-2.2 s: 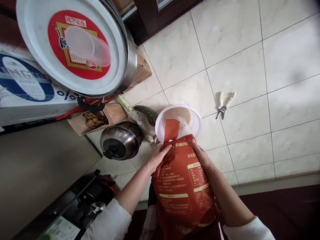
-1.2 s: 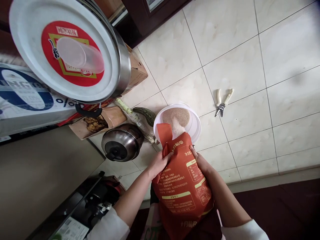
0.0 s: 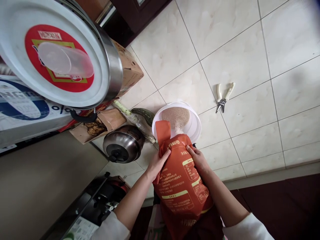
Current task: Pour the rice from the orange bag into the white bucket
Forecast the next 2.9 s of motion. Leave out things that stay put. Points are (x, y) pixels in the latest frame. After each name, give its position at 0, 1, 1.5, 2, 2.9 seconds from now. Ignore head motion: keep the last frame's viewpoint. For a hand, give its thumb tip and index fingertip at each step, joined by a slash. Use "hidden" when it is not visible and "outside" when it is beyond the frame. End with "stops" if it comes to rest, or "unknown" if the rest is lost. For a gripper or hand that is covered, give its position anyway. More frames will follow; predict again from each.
orange rice bag: (181, 185) (182, 187) (169, 166) (167, 165) (169, 152)
left hand: (170, 148)/(171, 147) (174, 158)/(171, 154) (163, 148)/(162, 142) (167, 154)/(164, 144) (169, 141)/(165, 136)
right hand: (186, 145)/(184, 150) (190, 151)/(183, 154) (178, 147)/(173, 148) (176, 149)/(168, 151) (178, 134)/(172, 138)

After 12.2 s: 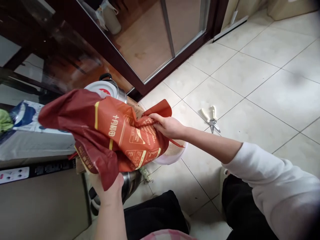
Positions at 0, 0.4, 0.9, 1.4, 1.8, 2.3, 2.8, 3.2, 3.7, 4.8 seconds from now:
orange rice bag: (110, 133) (125, 129) (122, 121) (136, 120) (132, 120) (100, 129) (94, 128) (72, 132) (61, 134) (42, 137)
left hand: (98, 153)/(100, 149) (107, 147)/(100, 146) (87, 140)/(92, 137) (107, 134)/(107, 133) (101, 133)/(101, 127) (81, 140)/(81, 134) (77, 138)/(81, 132) (58, 148)/(64, 141) (51, 152)/(61, 144) (36, 158)/(44, 144)
right hand: (153, 123)/(149, 118) (161, 120)/(159, 118) (159, 111)/(163, 115) (167, 107)/(166, 108) (165, 110)/(170, 107) (145, 124)/(150, 125) (146, 118)/(144, 123) (146, 118)/(143, 126) (143, 119)/(137, 128) (142, 116)/(137, 125)

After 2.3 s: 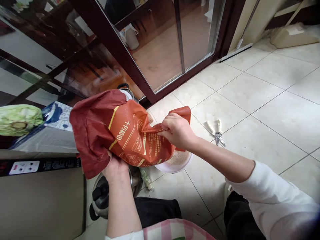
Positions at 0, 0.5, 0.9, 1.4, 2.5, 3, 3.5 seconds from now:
orange rice bag: (122, 133) (119, 132) (106, 134) (99, 135) (91, 136) (90, 137) (88, 138)
left hand: (105, 141)/(104, 136) (104, 139)/(106, 134) (92, 146)/(95, 141) (88, 149)/(92, 143) (83, 153)/(84, 142) (81, 154)/(88, 144) (82, 151)/(89, 141)
right hand: (160, 132)/(165, 134) (161, 128)/(160, 132) (162, 128)/(160, 134) (160, 128)/(155, 136) (160, 126)/(157, 134) (160, 126)/(156, 134) (157, 124)/(154, 133)

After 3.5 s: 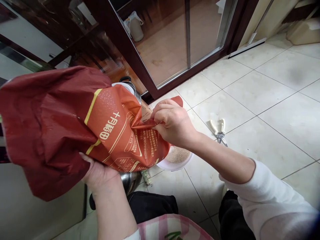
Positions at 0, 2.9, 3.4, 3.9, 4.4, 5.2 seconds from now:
orange rice bag: (85, 130) (84, 131) (85, 130) (83, 131) (84, 130) (77, 126)
right hand: (159, 120)/(156, 129) (150, 117)/(145, 127) (151, 117)/(145, 126) (154, 115)/(146, 125) (150, 120)/(152, 124) (152, 119)/(157, 108)

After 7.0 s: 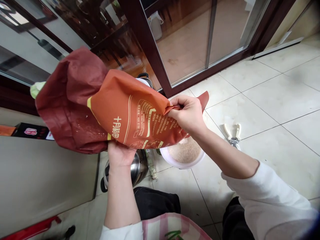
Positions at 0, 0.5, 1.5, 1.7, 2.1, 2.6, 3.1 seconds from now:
orange rice bag: (114, 110) (100, 101) (97, 99) (96, 99) (96, 100) (96, 105) (96, 99)
left hand: (114, 127)/(124, 121) (105, 140)/(120, 123) (132, 141)/(128, 133) (132, 142)/(127, 133) (132, 142)/(127, 134) (132, 143)/(122, 132) (130, 139)/(129, 133)
right hand: (168, 110)/(167, 108) (168, 107)/(168, 104) (171, 111)/(174, 110) (171, 109)/(173, 108) (171, 111)/(169, 108) (170, 113)/(169, 113) (168, 114)/(164, 115)

